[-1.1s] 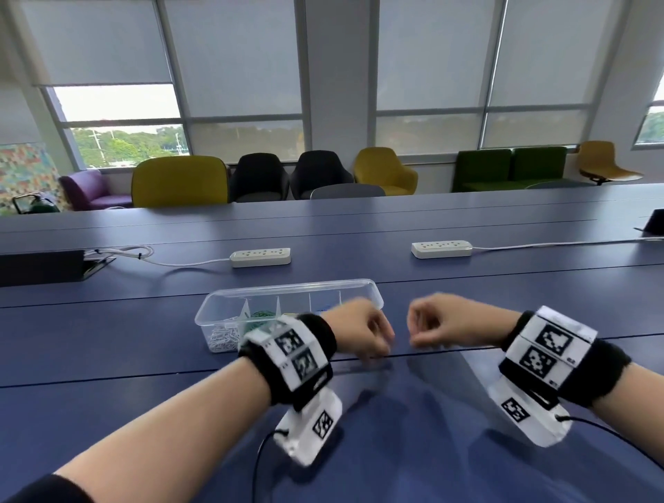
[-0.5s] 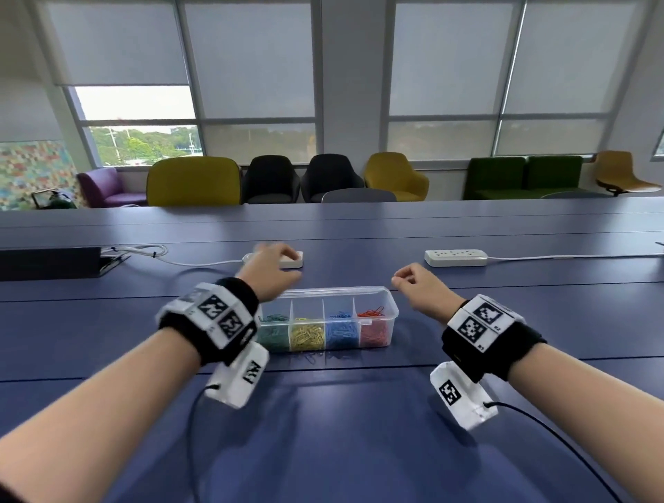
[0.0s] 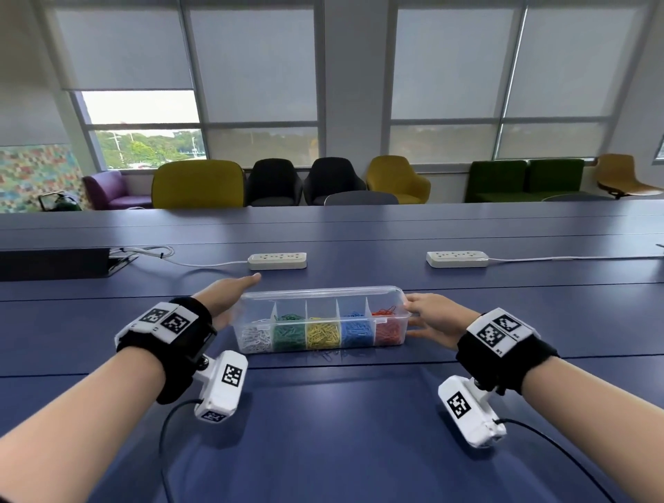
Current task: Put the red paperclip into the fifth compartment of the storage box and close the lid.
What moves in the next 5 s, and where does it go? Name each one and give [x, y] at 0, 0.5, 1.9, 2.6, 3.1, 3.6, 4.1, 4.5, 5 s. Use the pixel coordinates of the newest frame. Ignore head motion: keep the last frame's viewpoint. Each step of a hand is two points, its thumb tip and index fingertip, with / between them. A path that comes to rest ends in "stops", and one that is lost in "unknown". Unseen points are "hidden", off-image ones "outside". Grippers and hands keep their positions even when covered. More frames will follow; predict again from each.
clear plastic storage box with hinged lid: [321, 319] [374, 337] [372, 330] [364, 323] [366, 324] [370, 325] [375, 327] stops
left hand: [264, 276]/[251, 282] [298, 279]/[293, 291] [281, 260]/[297, 283] [282, 254]/[298, 277] stops
right hand: [402, 309]/[386, 307] [448, 299]/[439, 318] [449, 239]/[441, 243] [338, 380]/[313, 336] [355, 377]/[337, 324] [388, 372]/[369, 332] [439, 336]/[401, 348] [447, 318]/[430, 326] [459, 299]/[445, 314]

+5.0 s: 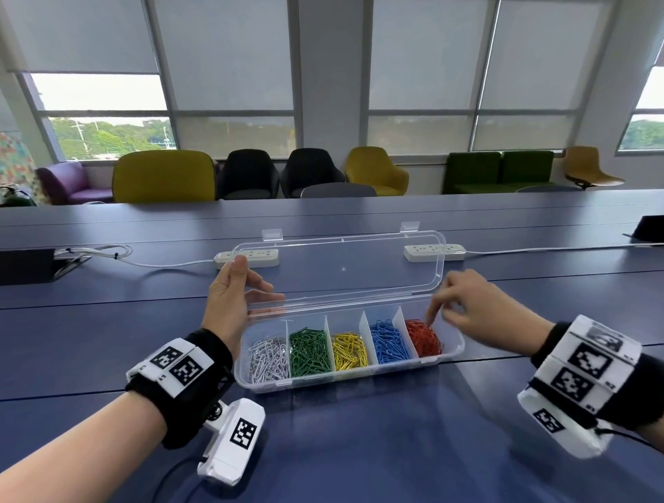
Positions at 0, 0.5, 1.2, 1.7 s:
left hand: [241, 254]/[260, 281] [223, 238]/[269, 261] [293, 387]/[307, 303] [314, 354]/[303, 300]
right hand: [436, 299]/[421, 315] [450, 245]/[418, 275] [411, 363]/[397, 302] [385, 338]/[393, 293]

